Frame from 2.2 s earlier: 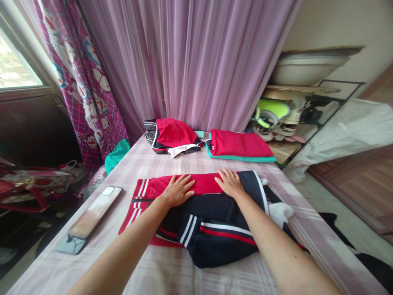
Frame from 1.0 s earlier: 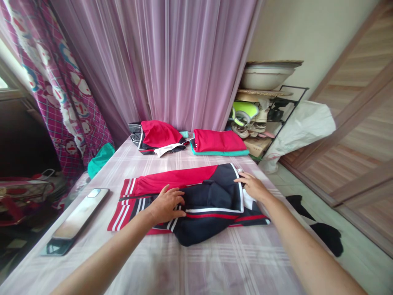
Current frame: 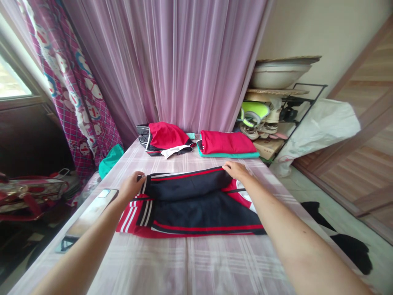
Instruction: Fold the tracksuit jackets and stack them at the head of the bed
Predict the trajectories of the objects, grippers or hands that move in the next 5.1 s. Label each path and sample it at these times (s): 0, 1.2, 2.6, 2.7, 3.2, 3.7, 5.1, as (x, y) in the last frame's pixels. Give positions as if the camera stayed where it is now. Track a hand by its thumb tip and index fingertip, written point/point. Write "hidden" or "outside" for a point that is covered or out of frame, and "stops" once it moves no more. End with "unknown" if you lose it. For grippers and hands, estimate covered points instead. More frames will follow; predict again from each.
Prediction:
left hand: (145, 176)/(143, 175) (178, 173)/(177, 174) (146, 192)/(158, 182) (147, 197)/(160, 186) (170, 184)/(168, 176) (175, 187)/(171, 175) (176, 187)/(172, 175)
right hand: (223, 167)/(223, 169) (217, 175)/(213, 175) (217, 193)/(213, 194) (218, 193)/(214, 195) (190, 178)/(186, 175) (221, 172)/(227, 167) (214, 185)/(215, 178)

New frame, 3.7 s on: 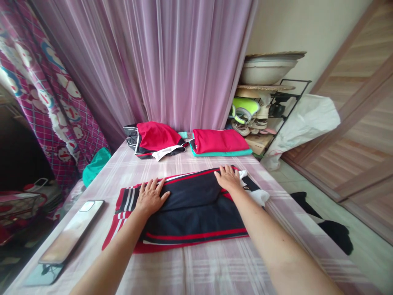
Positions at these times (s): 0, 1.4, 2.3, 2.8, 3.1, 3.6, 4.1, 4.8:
red and navy tracksuit jacket: (187, 206) (191, 207) (193, 207) (195, 208) (195, 210) (194, 214) (186, 215) (183, 212)
left hand: (169, 192)/(164, 178) (169, 192)/(165, 178) (170, 192)/(165, 179) (137, 191)/(137, 183) (126, 202)/(119, 207) (123, 209)/(116, 219) (118, 231)/(112, 240) (121, 225)/(119, 227)
right hand: (216, 171)/(221, 166) (209, 186)/(210, 178) (203, 194)/(205, 183) (204, 196)/(205, 185) (206, 196)/(206, 186) (183, 192)/(178, 186) (134, 194)/(129, 186) (138, 186)/(137, 183)

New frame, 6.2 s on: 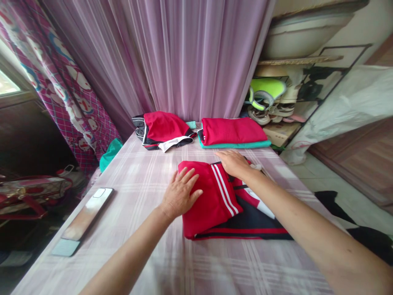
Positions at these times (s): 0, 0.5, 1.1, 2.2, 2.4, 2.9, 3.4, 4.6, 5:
red and navy tracksuit jacket: (226, 202) (219, 202) (220, 203) (189, 202) (185, 205) (186, 200) (185, 203) (182, 198) (182, 199)
left hand: (203, 192)/(202, 178) (194, 177)/(197, 175) (180, 180)/(178, 180) (150, 192)/(145, 196) (155, 160)/(156, 160) (172, 151)/(173, 152) (176, 162)/(178, 155) (154, 194)/(154, 198) (161, 195)/(155, 200)
right hand: (222, 161)/(211, 154) (214, 169)/(212, 161) (231, 153)/(231, 152) (212, 160)/(212, 157) (201, 152)/(201, 151) (197, 150)/(197, 152) (192, 159)/(192, 153) (213, 191)/(209, 196) (203, 195)/(210, 202)

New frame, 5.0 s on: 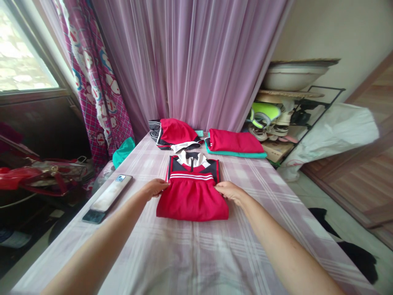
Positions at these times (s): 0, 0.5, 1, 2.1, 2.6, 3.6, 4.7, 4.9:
red and navy tracksuit jacket: (193, 188) (194, 188) (193, 187) (194, 188) (195, 188) (193, 187) (193, 178) (193, 178)
left hand: (175, 183)/(169, 189) (167, 183)/(165, 186) (174, 176)/(169, 183) (189, 187)/(186, 175) (180, 186)/(182, 177) (165, 212)/(169, 196) (175, 167)/(168, 161) (176, 173)/(169, 165)
right hand: (210, 187)/(215, 193) (222, 188)/(223, 193) (214, 180)/(218, 191) (200, 189)/(202, 178) (210, 190)/(207, 180) (224, 213)/(216, 200) (212, 166)/(217, 160) (212, 171)/(217, 165)

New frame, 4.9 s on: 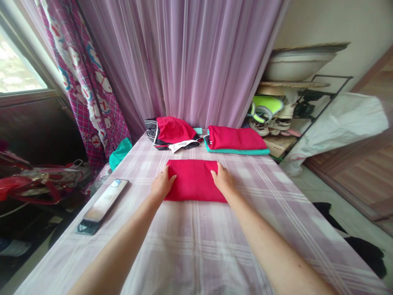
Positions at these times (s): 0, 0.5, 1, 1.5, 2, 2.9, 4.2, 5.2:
left hand: (174, 176)/(167, 167) (175, 176)/(169, 168) (189, 175)/(189, 167) (176, 178)/(176, 171) (182, 167)/(181, 165) (184, 173)/(180, 165) (165, 193)/(160, 182) (165, 191)/(164, 189)
right hand: (213, 172)/(218, 165) (210, 170)/(211, 162) (191, 174)/(194, 167) (205, 181)/(209, 172) (211, 170)/(212, 161) (202, 176)/(205, 169) (219, 191)/(224, 182) (219, 191)/(222, 189)

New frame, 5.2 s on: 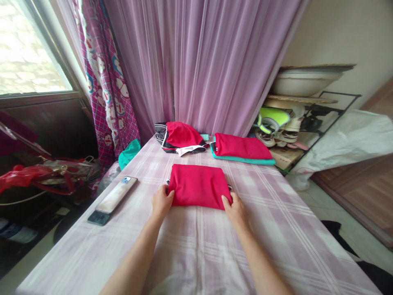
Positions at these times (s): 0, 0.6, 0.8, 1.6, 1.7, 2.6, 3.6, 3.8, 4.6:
red and navy tracksuit jacket: (199, 186) (214, 158) (233, 133) (243, 142) stops
red and navy tracksuit jacket: (183, 138) (183, 138) (183, 138) (183, 138) (183, 138) (189, 141) (200, 164) (201, 165) (216, 172)
left hand: (172, 190)/(170, 189) (194, 154)/(193, 152) (212, 131)/(210, 129) (196, 165)/(198, 164) (191, 163)/(192, 162) (186, 163)/(184, 167) (212, 197)/(210, 201) (209, 201)/(206, 197) (183, 173)/(183, 173)
right hand: (224, 196)/(227, 194) (235, 158)/(234, 155) (256, 134)/(259, 130) (252, 166)/(254, 162) (243, 170)/(241, 167) (243, 171)/(239, 171) (213, 202)/(212, 191) (220, 196)/(217, 200) (271, 175)/(262, 176)

